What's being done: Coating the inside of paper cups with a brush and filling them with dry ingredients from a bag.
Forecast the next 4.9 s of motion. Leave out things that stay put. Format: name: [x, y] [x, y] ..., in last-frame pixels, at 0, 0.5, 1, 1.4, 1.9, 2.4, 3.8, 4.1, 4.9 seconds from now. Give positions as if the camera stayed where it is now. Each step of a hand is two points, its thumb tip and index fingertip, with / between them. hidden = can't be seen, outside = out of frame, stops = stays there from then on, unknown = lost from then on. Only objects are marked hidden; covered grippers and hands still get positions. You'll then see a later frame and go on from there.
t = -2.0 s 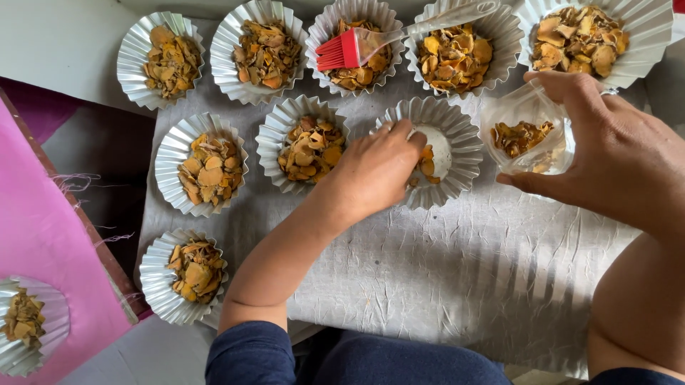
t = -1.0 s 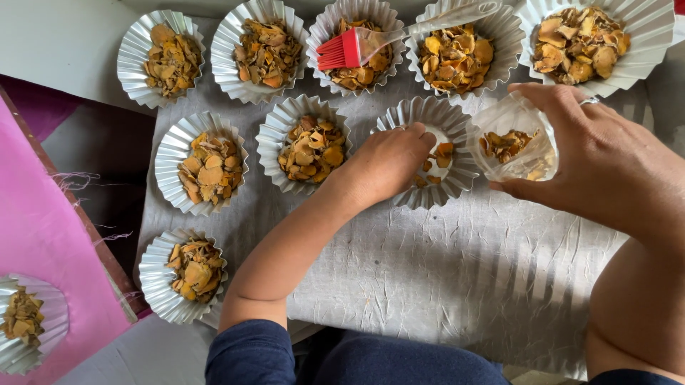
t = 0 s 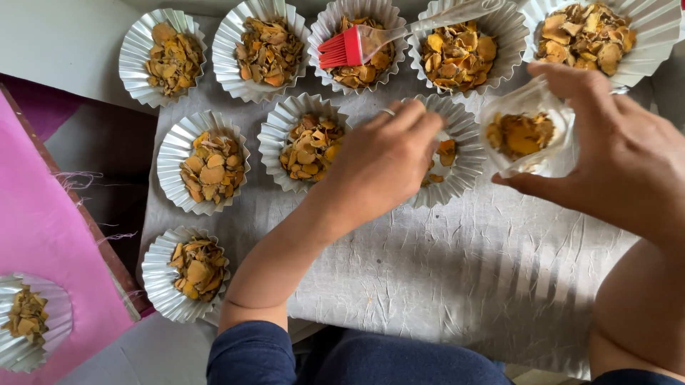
clear plastic zip bag: [527, 130] [524, 133] [519, 136] [495, 146] [527, 140] [517, 137] [520, 139] [518, 140] [524, 135]
left hand: [423, 141]/[443, 129] [418, 160]/[435, 146] [418, 129]/[426, 133] [458, 138]/[462, 115] [402, 164]/[415, 148] [420, 159]/[435, 146] [396, 158]/[425, 160] [434, 173]/[431, 163] [432, 132]/[445, 127]
right hand: [502, 188]/[541, 71] [501, 187]/[536, 72] [499, 192]/[529, 77] [483, 199]/[496, 90] [506, 194]/[539, 78] [500, 192]/[525, 80] stops

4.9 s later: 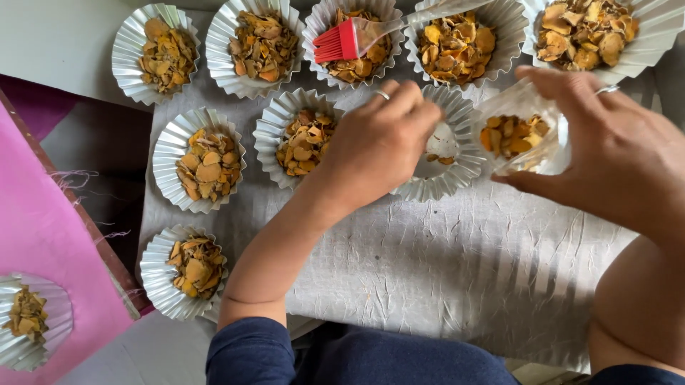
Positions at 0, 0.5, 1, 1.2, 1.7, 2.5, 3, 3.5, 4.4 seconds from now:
clear plastic zip bag: [521, 130] [522, 132] [519, 134] [520, 133] [517, 133] [526, 130] [520, 133] [508, 139] [501, 143]
left hand: [428, 128]/[441, 123] [387, 150]/[407, 147] [415, 162]/[420, 154] [407, 154]/[427, 144] [400, 152]/[419, 154] [427, 127]/[447, 116] [428, 151]/[442, 145] [431, 130]/[432, 129] [400, 149]/[402, 164]
right hand: [498, 186]/[526, 72] [501, 185]/[532, 69] [499, 184]/[528, 73] [499, 183]/[530, 72] [497, 187]/[527, 71] [501, 186]/[534, 67] [501, 188]/[532, 71] [490, 194]/[512, 79] [492, 194]/[507, 83]

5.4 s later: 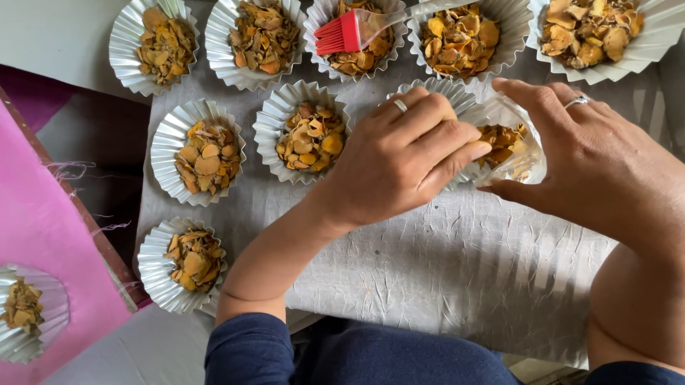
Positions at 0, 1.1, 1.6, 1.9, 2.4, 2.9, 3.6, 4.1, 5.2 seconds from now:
clear plastic zip bag: [505, 142] [515, 135] [514, 134] [514, 135] [510, 136] [499, 131] [495, 136] [486, 150] [469, 174]
left hand: [483, 148]/[466, 136] [425, 101]/[425, 127] [421, 101]/[423, 125] [416, 102]/[429, 105] [483, 145]/[475, 116] [449, 163]/[469, 133] [473, 194]/[473, 155] [454, 160]/[448, 145] [457, 144]/[453, 148]
right hand: [495, 197]/[503, 83] [500, 190]/[525, 73] [497, 189]/[523, 73] [497, 189]/[524, 71] [486, 192]/[517, 69] [529, 167]/[551, 84] [545, 114]/[521, 86] [543, 115]/[521, 99] [477, 141]/[485, 129]

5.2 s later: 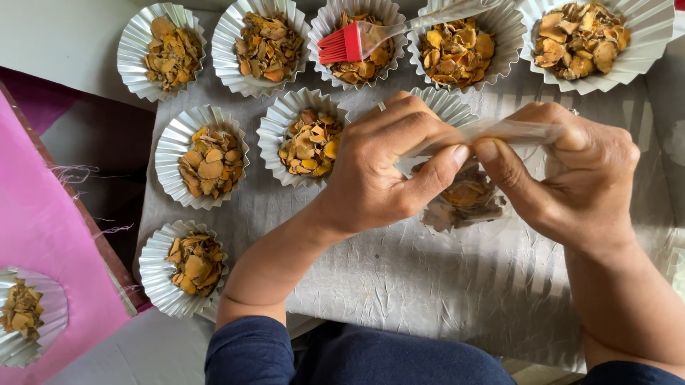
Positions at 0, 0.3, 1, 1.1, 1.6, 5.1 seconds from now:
clear plastic zip bag: [471, 176] [469, 177] [474, 171] [472, 177] [504, 228] hidden
left hand: [460, 148]/[456, 151] [461, 154]/[451, 150] [447, 159]/[402, 164] [445, 166]/[396, 168] [433, 257]/[402, 204] [324, 298]/[322, 295]
right hand: [478, 146]/[485, 135] [478, 155]/[485, 145] [533, 161]/[545, 131] [537, 171]/[554, 141] [573, 205]/[552, 209] outside/[568, 358]

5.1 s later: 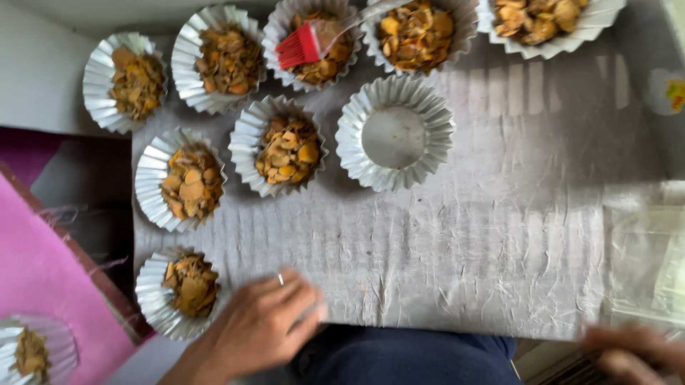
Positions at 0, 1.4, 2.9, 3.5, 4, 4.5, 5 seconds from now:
fluted metal cup: [395, 133] [539, 134] [536, 126] [507, 127] stops
fluted metal cup: [278, 145] [404, 135] [407, 135] [381, 134] stops
fluted metal cup: [179, 292] [179, 292] [268, 140] stops
red silicone brush with clear handle: [348, 24] [348, 24] [348, 24] [348, 24] [362, 18] [317, 81] [262, 160]
left hand: [318, 305]/[316, 302] [364, 190]/[386, 166] [305, 188]/[288, 169] [354, 180]/[359, 167] [332, 41]/[338, 16] [291, 21]/[295, 19] [302, 146]/[292, 125]
right hand: [611, 358]/[581, 332] [562, 177]/[589, 149] [501, 208]/[506, 181] [492, 201]/[481, 185] [502, 201]/[506, 182] [470, 198]/[469, 174] [382, 136]/[384, 126]

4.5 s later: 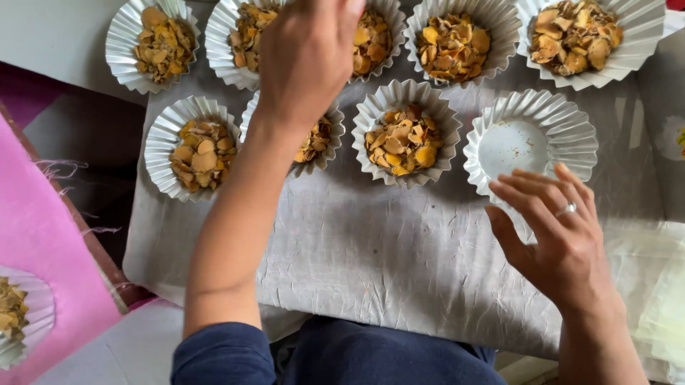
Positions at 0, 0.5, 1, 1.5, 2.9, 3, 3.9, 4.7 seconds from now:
red silicone brush with clear handle: [355, 71] [293, 139] [313, 160] [332, 178] [341, 174] [330, 159] [315, 158] [308, 154]
dried orange slice: hidden hidden [417, 124] [406, 108] hidden hidden hidden hidden
left hand: [350, 5]/[352, 4] [335, 132]/[327, 110] [359, 149]/[341, 127] [379, 155]/[367, 140] [378, 159]/[374, 147] [373, 150]/[369, 140] [362, 145]/[347, 127] [359, 141]/[347, 125]
right hand: [488, 208]/[492, 185] [406, 136]/[410, 127] [426, 125]/[431, 117] [427, 112]/[430, 91] [422, 141]/[415, 129] [438, 139]/[431, 128] [419, 144]/[426, 146] [489, 145]/[498, 126]

